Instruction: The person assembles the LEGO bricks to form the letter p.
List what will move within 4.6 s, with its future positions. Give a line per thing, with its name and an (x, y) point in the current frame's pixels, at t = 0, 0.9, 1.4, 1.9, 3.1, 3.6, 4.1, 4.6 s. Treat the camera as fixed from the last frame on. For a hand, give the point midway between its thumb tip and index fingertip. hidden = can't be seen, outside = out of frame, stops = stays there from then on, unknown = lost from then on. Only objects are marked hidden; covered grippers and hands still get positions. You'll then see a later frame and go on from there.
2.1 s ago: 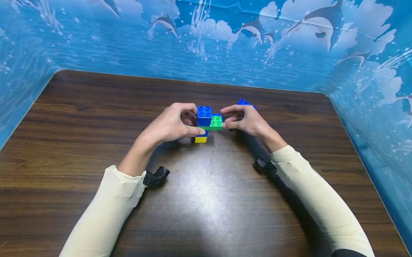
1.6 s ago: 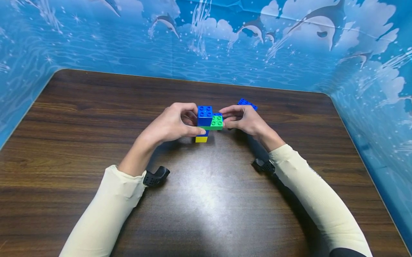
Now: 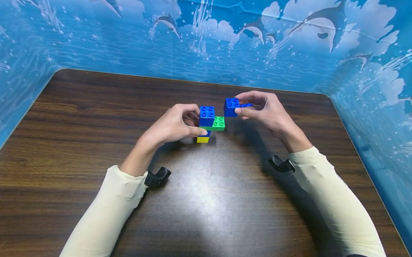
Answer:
blue square 2x2 LEGO brick: (232, 107) (228, 113) (226, 116) stops
right hand: (232, 104) (229, 110) (228, 114) (228, 116) (242, 105) (249, 104) (250, 104) (249, 108)

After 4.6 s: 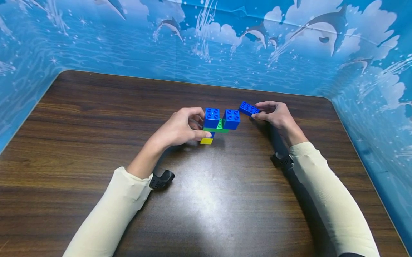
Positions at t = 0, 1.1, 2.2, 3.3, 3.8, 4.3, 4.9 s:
long blue 2x4 LEGO brick: (249, 110) (250, 111) (245, 102) (223, 103) (211, 109) (208, 108) (201, 108)
left hand: (203, 130) (205, 126) (210, 117) stops
right hand: (250, 110) (249, 111) (246, 102) (236, 101) (228, 106) (225, 108) (221, 109)

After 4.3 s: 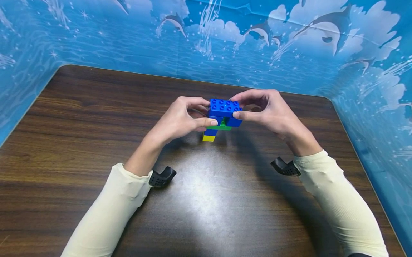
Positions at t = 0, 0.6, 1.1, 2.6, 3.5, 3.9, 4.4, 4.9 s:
yellow, blue and green LEGO stack: (215, 127) (215, 128) (215, 128) (215, 128) (216, 127) (214, 126) (215, 132) (212, 136)
long blue 2x4 LEGO brick: (225, 108) (219, 108) (224, 109) (224, 109) (225, 108) (224, 100) (221, 107) (218, 113)
left hand: (211, 115) (211, 116) (210, 116) (211, 117) (211, 115) (210, 108) (208, 116) (205, 122)
right hand: (228, 107) (224, 108) (228, 108) (229, 110) (229, 107) (229, 98) (225, 105) (220, 112)

